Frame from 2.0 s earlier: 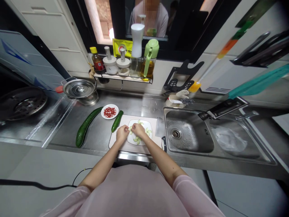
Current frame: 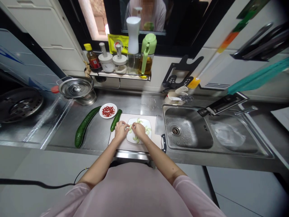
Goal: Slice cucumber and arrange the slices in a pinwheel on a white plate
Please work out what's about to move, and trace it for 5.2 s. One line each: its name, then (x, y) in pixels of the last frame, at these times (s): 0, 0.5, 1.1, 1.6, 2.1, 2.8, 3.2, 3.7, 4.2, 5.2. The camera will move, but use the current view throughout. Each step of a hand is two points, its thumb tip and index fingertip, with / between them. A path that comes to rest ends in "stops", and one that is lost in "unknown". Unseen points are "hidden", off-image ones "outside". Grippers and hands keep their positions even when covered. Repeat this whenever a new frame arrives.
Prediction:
left hand: (129, 128)/(129, 127) (130, 128)/(129, 128) (130, 128)/(127, 124) (130, 128)/(130, 127) (130, 128)/(130, 127) (130, 128)/(131, 128) (117, 119)/(117, 117) (106, 121)/(105, 119) (103, 114)/(104, 112) (104, 111)/(105, 112)
right hand: (132, 127)/(133, 127) (133, 126)/(133, 127) (133, 127)/(133, 128) (133, 127)/(133, 127) (138, 125)/(138, 126) (151, 128)/(150, 129) (154, 129)/(153, 130) (156, 128)/(155, 128) (143, 128)/(143, 127) (142, 129)/(143, 128)

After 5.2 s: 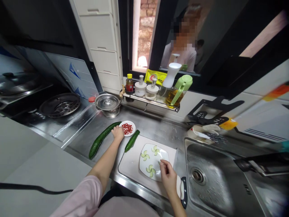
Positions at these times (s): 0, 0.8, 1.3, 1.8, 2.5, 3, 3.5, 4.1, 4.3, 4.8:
small red chili piece: (122, 128) (155, 144) (160, 144) (156, 150) stops
left hand: (123, 128)/(123, 129) (152, 144)/(152, 144) (156, 145)/(157, 143) (153, 147)/(153, 147) (155, 149)/(154, 149) (154, 149)/(154, 149) (154, 149)/(154, 149) (146, 139)/(145, 138) (135, 134)/(134, 133) (121, 129)/(121, 129)
right hand: (161, 163)/(160, 162) (160, 146)/(158, 146) (162, 147)/(161, 148) (158, 150)/(157, 152) (157, 150)/(157, 152) (157, 150)/(157, 151) (158, 150)/(158, 151) (168, 152)/(167, 151) (170, 160)/(169, 159) (166, 163)/(165, 163)

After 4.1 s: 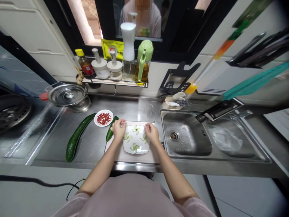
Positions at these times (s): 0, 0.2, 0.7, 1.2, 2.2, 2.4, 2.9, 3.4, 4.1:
small red chili piece: hidden hidden hidden (99, 119) (109, 117) (111, 116) (139, 130) (144, 132) (144, 137)
left hand: (124, 122)/(124, 121) (112, 121)/(112, 120) (96, 120)/(97, 119) (99, 121)/(100, 121) unknown
right hand: (146, 127)/(145, 126) (148, 133)/(148, 132) (144, 137)/(145, 136) (143, 137)/(144, 137) (143, 138)/(143, 138) (142, 135)/(142, 135) (142, 132)/(141, 133) (147, 134)/(146, 135) (147, 138)/(146, 139)

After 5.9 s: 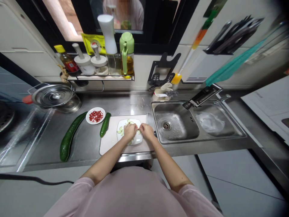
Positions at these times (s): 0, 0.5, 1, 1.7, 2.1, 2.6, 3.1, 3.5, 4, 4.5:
small red chili piece: hidden hidden hidden hidden hidden (91, 118) (96, 115) (121, 126) (127, 131) (129, 139)
left hand: (136, 128)/(136, 129) (125, 123)/(125, 123) (100, 118)/(100, 119) (91, 118)/(93, 118) (93, 119)/(93, 119) (92, 118)/(94, 119) (98, 114)/(98, 114) (121, 126)/(121, 127) (126, 132)/(127, 132) (123, 137)/(123, 136)
right hand: (140, 128)/(140, 128) (143, 125)/(142, 126) (136, 128)/(136, 129) (135, 129)/(137, 130) (134, 129)/(136, 130) (135, 130)/(137, 131) (134, 130)/(135, 130) (130, 126)/(128, 125) (130, 131)/(129, 132) (131, 138)/(131, 139)

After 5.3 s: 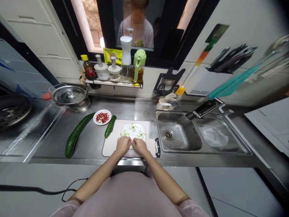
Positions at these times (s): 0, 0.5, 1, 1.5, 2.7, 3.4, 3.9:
small red chili piece: hidden hidden hidden hidden (105, 118) (126, 130) (126, 130)
left hand: (130, 142)/(130, 142) (131, 141)/(131, 142) (130, 140)/(132, 140) (116, 121)/(117, 121) (108, 117)/(108, 118) (127, 130)/(126, 129) (127, 131)/(126, 130)
right hand: (134, 142)/(134, 144) (135, 141)/(134, 142) (134, 141)/(134, 142) (136, 137)/(136, 139) (138, 135)/(137, 136) (128, 131)/(127, 131) (127, 132)/(127, 132)

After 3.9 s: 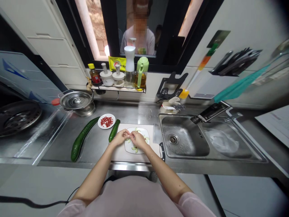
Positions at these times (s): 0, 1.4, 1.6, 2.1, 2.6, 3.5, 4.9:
white square plate: (137, 140) (137, 140) (137, 140) (137, 140) (137, 140) (137, 140) (141, 135)
thin cucumber slice: (130, 137) (130, 137) (130, 137) (130, 137) (130, 137) (130, 137) (133, 132)
small red chili piece: (137, 131) (137, 131) (137, 131) (137, 131) (137, 131) (137, 131) (141, 125)
small red chili piece: (145, 139) (145, 139) (145, 139) (145, 139) (145, 139) hidden (151, 134)
small red chili piece: (135, 148) (135, 148) (135, 148) (135, 148) (135, 148) (135, 148) (141, 144)
left hand: (130, 136)/(129, 135) (127, 137)/(127, 137) (127, 137)/(127, 137) (127, 137)/(127, 137) (127, 137)/(127, 137) (118, 130)/(119, 129) (129, 141)/(127, 137)
right hand: (131, 136)/(130, 137) (131, 137)/(131, 138) (131, 137)/(131, 138) (131, 137)/(130, 138) (131, 138)/(130, 138) (141, 130)/(140, 129) (155, 141)/(155, 139)

